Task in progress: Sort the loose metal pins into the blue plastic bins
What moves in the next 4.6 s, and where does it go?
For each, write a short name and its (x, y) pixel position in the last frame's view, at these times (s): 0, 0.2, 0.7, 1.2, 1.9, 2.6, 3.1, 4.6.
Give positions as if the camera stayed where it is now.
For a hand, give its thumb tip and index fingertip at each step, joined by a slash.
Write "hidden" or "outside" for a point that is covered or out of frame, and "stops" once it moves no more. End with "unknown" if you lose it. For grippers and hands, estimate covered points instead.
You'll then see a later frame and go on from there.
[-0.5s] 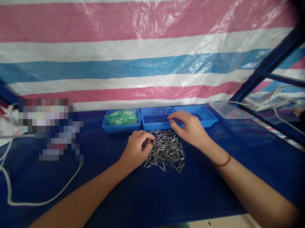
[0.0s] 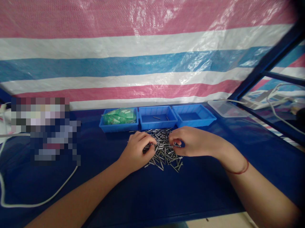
metal pin: hidden (161, 148) (158, 142) (153, 137) (160, 116) hidden hidden hidden
metal pin: hidden hidden hidden hidden hidden hidden (155, 137) (161, 119)
left hand: (152, 146)/(156, 147) (155, 150)/(159, 150) (158, 145)/(159, 146) (152, 140)/(151, 141) (155, 151)/(158, 153) (170, 158)/(171, 159) (154, 143)/(156, 142) (158, 152)/(161, 153)
right hand: (179, 148)/(180, 151) (177, 146)/(180, 150) (163, 143)/(163, 144) (157, 139)/(154, 139) (167, 117)/(165, 113) (165, 126)/(161, 125) (156, 134)/(154, 136) (166, 120)/(163, 118)

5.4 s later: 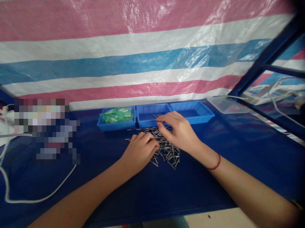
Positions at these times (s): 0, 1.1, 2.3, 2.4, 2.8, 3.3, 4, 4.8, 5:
metal pin: hidden hidden (149, 131) (148, 131) (153, 115) hidden hidden hidden hidden
metal pin: hidden (133, 184) (133, 184) (133, 184) (133, 184) (128, 170) hidden hidden hidden
left hand: (158, 148)/(156, 149) (158, 150)/(156, 152) (146, 136)/(147, 135) (146, 135)/(146, 135) (143, 131)/(143, 124) (122, 174)/(124, 174) (143, 142)/(144, 138) (160, 169)/(155, 139) (157, 155)/(151, 137)
right hand: (160, 124)/(156, 124) (158, 128)/(156, 131) (153, 132)/(151, 133) (153, 132)/(152, 134) (157, 120)/(155, 121) (162, 145)/(163, 150) (157, 152)/(159, 154) (160, 152)/(159, 156) (151, 140)/(148, 139)

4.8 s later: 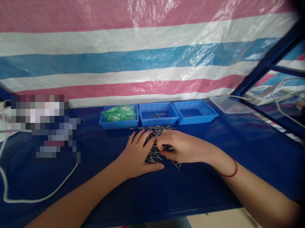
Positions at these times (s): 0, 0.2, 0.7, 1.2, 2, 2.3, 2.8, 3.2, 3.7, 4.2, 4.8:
metal pin: hidden (153, 135) (152, 134) (151, 132) (159, 114) hidden hidden hidden hidden hidden hidden
left hand: (164, 168)/(158, 138) (161, 154)/(155, 136) (151, 138)/(149, 138) (148, 136)/(149, 134) (148, 141)/(153, 141) (154, 157)/(154, 158) (158, 157)/(156, 159) (155, 145)/(156, 149) (150, 134)/(151, 139) (150, 136)/(151, 136) (148, 135)/(149, 132)
right hand: (165, 151)/(164, 155) (157, 139)/(153, 137) (154, 134)/(152, 131) (152, 137)/(150, 135) (163, 116)/(163, 113) (165, 121)/(162, 120) (163, 126)/(159, 126) (161, 128)/(158, 132) (151, 141)/(147, 143) (155, 134)/(155, 134) (156, 134)/(153, 134)

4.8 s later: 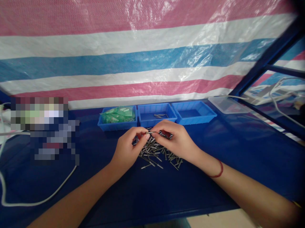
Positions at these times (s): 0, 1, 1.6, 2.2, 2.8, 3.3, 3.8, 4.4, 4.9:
metal pin: hidden hidden hidden (153, 134) (153, 133) (153, 134) (156, 119) (158, 116) hidden
left hand: (147, 137)/(147, 134) (161, 149)/(163, 149) (160, 142)/(159, 143) (151, 137)/(152, 134) (152, 138)/(152, 139) (152, 140)/(152, 139) (148, 136)/(145, 124) (165, 158)/(163, 157) (154, 144)/(155, 146)
right hand: (155, 135)/(151, 136) (160, 125)/(156, 127) (162, 127)/(159, 131) (156, 138)/(153, 141) (156, 134)/(155, 132) (154, 134)/(155, 135) (160, 123)/(157, 123) (163, 120)/(159, 120) (158, 128)/(157, 132)

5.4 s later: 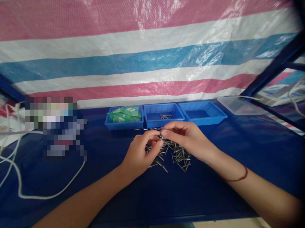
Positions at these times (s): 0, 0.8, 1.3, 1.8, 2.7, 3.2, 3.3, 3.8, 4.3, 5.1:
metal pin: (161, 137) (157, 134) (167, 114) hidden hidden hidden hidden hidden hidden hidden
metal pin: hidden hidden hidden hidden hidden hidden hidden (164, 144) (160, 136) (158, 138)
left hand: (160, 143)/(161, 137) (155, 138)/(155, 137) (161, 144)/(161, 145) (167, 155)/(161, 154) (162, 144)/(163, 144) (164, 152)/(164, 150) (171, 159)/(164, 154) (162, 146)/(162, 147) (158, 139)/(159, 140) (160, 141)/(159, 142)
right hand: (162, 134)/(162, 135) (162, 137)/(160, 135) (172, 116)/(172, 115) (166, 133)/(161, 130) (166, 134)/(163, 135) (165, 133)/(163, 135) (164, 134)/(162, 136) (166, 131)/(165, 133) (162, 134)/(163, 136) (161, 137)/(162, 138)

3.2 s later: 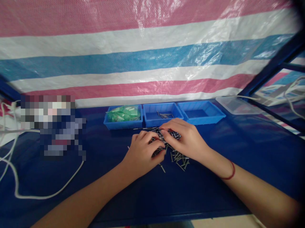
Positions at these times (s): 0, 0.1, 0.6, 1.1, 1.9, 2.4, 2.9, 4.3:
metal pin: hidden hidden (163, 143) (159, 135) (157, 137) (157, 125) (164, 114) hidden
left hand: (164, 151)/(163, 149) (170, 158)/(163, 153) (161, 145)/(161, 146) (157, 138)/(158, 139) (159, 140)/(158, 141) (155, 137)/(154, 134) (171, 166)/(176, 163) (157, 139)/(159, 138)
right hand: (164, 132)/(162, 134) (163, 133)/(161, 135) (165, 130)/(164, 132) (161, 133)/(163, 135) (160, 136)/(161, 137) (163, 128)/(163, 130) (168, 119)/(169, 112) (160, 134)/(159, 137)

